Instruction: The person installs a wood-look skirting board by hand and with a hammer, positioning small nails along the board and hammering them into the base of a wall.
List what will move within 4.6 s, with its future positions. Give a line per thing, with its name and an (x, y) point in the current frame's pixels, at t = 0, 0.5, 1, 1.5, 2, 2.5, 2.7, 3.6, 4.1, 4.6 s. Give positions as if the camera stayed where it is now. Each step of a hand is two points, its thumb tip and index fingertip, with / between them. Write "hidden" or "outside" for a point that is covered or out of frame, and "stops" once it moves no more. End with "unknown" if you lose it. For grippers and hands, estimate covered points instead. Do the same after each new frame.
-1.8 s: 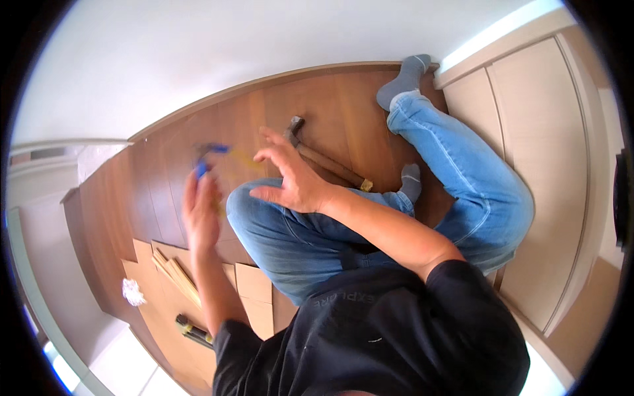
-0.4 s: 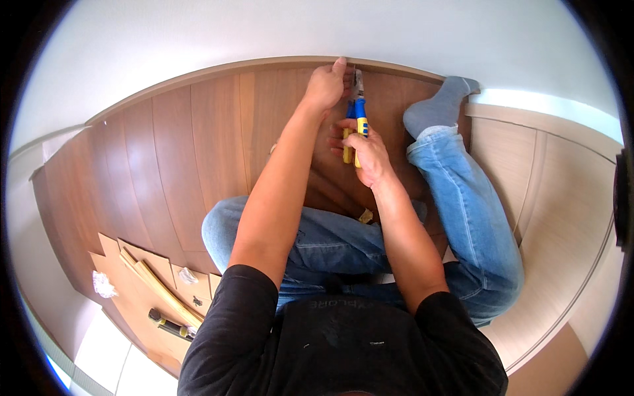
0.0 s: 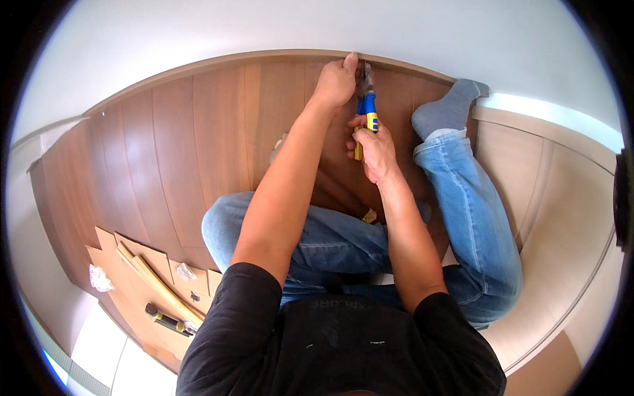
blue and yellow pliers: (367, 107) (362, 107) (362, 108) (359, 108) (395, 130) (399, 147) (401, 162) stops
claw hammer with wooden handle: (331, 184) (331, 184) (331, 184) (331, 184) (331, 184) (331, 184) (310, 167) (363, 120) (354, 119) (357, 122)
left hand: (353, 54)/(363, 69) (352, 54)/(361, 71) (351, 55)/(357, 72) (354, 53)/(359, 71) (355, 51)/(362, 69) (310, 52)/(302, 61) (293, 48)/(289, 63) (296, 51)/(299, 64) stops
right hand: (353, 135)/(352, 124) (351, 134)/(354, 126) (355, 134)/(357, 127) (343, 132)/(343, 120) (387, 151)/(401, 141) (370, 180)/(386, 158) (328, 195)/(335, 167) (351, 110)/(357, 112) (348, 104)/(354, 106) (343, 116)/(351, 115)

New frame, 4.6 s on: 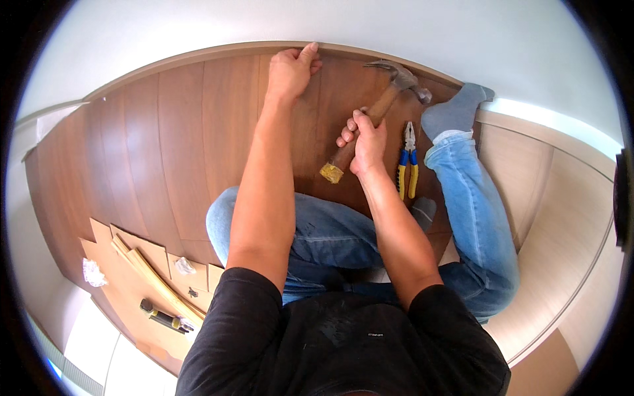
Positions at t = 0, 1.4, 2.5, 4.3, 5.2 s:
claw hammer with wooden handle: (371, 118) (377, 125) (387, 165) (420, 104) (403, 145)
left hand: (316, 45)/(314, 61) (314, 42)/(313, 54) (362, 64)/(342, 68) (342, 46)/(344, 64) (372, 59)/(375, 55)
right hand: (355, 112)/(362, 111) (360, 118)/(367, 116) (372, 170)/(376, 165) (403, 109)/(409, 93) (381, 132)/(393, 113)

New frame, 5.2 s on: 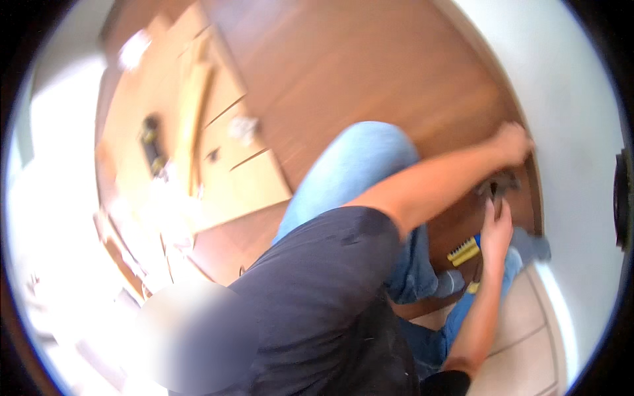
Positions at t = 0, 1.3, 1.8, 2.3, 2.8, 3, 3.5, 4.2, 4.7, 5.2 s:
claw hammer with wooden handle: (491, 224) (472, 198) (472, 199) (472, 197) (469, 199) (459, 215) (447, 229) stops
small nail: hidden hidden hidden hidden (217, 164) (232, 178) (317, 254) (297, 272) (324, 229) (359, 218)
left hand: (519, 155)/(520, 154) (208, 162)/(206, 160) (209, 159)/(208, 158) (220, 169)/(219, 168) (218, 167)/(219, 164) (248, 181)/(257, 177) (312, 253)/(319, 248) (296, 280)/(297, 272) (235, 168)/(239, 165) (350, 222)/(356, 211)
right hand: (488, 203)/(500, 199) (461, 188)/(484, 181) (460, 188)/(484, 183) (461, 189)/(484, 183) (459, 190)/(482, 185) (466, 194)/(486, 189) (324, 256)/(318, 251) (300, 277)/(303, 274) (321, 239)/(322, 236) (358, 227)/(362, 226)

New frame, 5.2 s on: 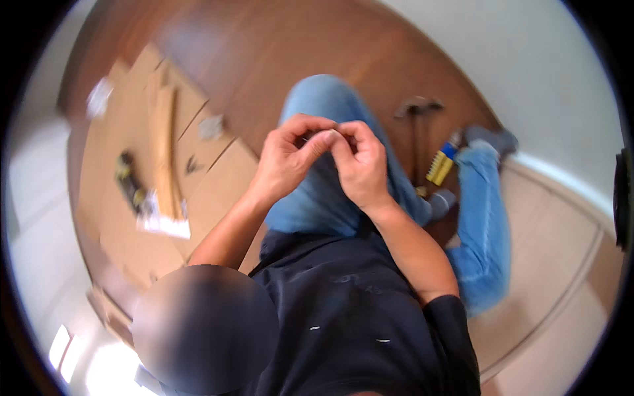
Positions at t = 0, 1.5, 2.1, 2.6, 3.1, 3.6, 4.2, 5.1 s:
claw hammer with wooden handle: (418, 144) (477, 136) (483, 124) (485, 128) (487, 127) (526, 93) (510, 95) (476, 128)
left hand: (328, 131)/(330, 127) (463, 84)/(462, 90) (463, 85)/(462, 88) (455, 71)/(445, 78) stops
right hand: (336, 135)/(339, 137) (468, 143)/(480, 142) (476, 133)/(488, 128) (478, 136)/(490, 132) (477, 137)/(483, 131) (539, 93)/(524, 98) (516, 91)/(506, 91) (468, 137)/(483, 135)

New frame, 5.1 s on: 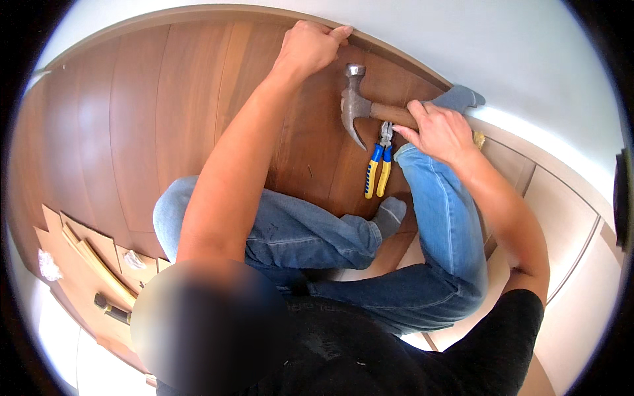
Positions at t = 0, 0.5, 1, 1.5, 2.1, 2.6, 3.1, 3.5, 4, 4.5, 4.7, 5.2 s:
claw hammer with wooden handle: (406, 118) (409, 117) (418, 105) (408, 120) (420, 102) (412, 111) (400, 138) (413, 109) (411, 123) (395, 143) (414, 116) (397, 140)
right hand: (399, 128)/(419, 113) (404, 130)/(418, 113) (412, 120)/(427, 103) (407, 128)/(420, 107) (413, 112)/(427, 94) (409, 118)/(424, 98) (401, 144)/(414, 122) (406, 124)/(422, 106) (402, 134)/(419, 115) (395, 143)/(411, 121) (408, 123)/(426, 108) (397, 146)/(411, 124)

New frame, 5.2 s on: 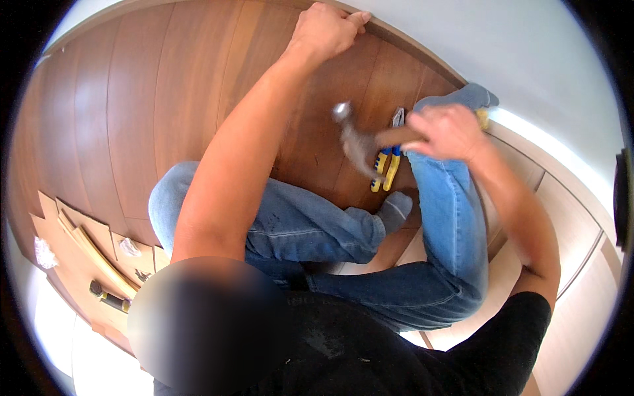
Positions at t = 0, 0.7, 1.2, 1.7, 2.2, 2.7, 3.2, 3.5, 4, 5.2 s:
claw hammer with wooden handle: (408, 134) (425, 103) (408, 133) (432, 94) (418, 120) (429, 109) (417, 110) (427, 100) (418, 116) (430, 124)
right hand: (409, 140)/(424, 119) (420, 133)/(433, 112) (409, 141)/(424, 118) (420, 116)/(439, 99) (415, 127)/(432, 108) (422, 116)/(440, 103) (410, 130)/(430, 114) (418, 119)/(437, 104) (413, 123)/(432, 107) (423, 134)/(444, 123)

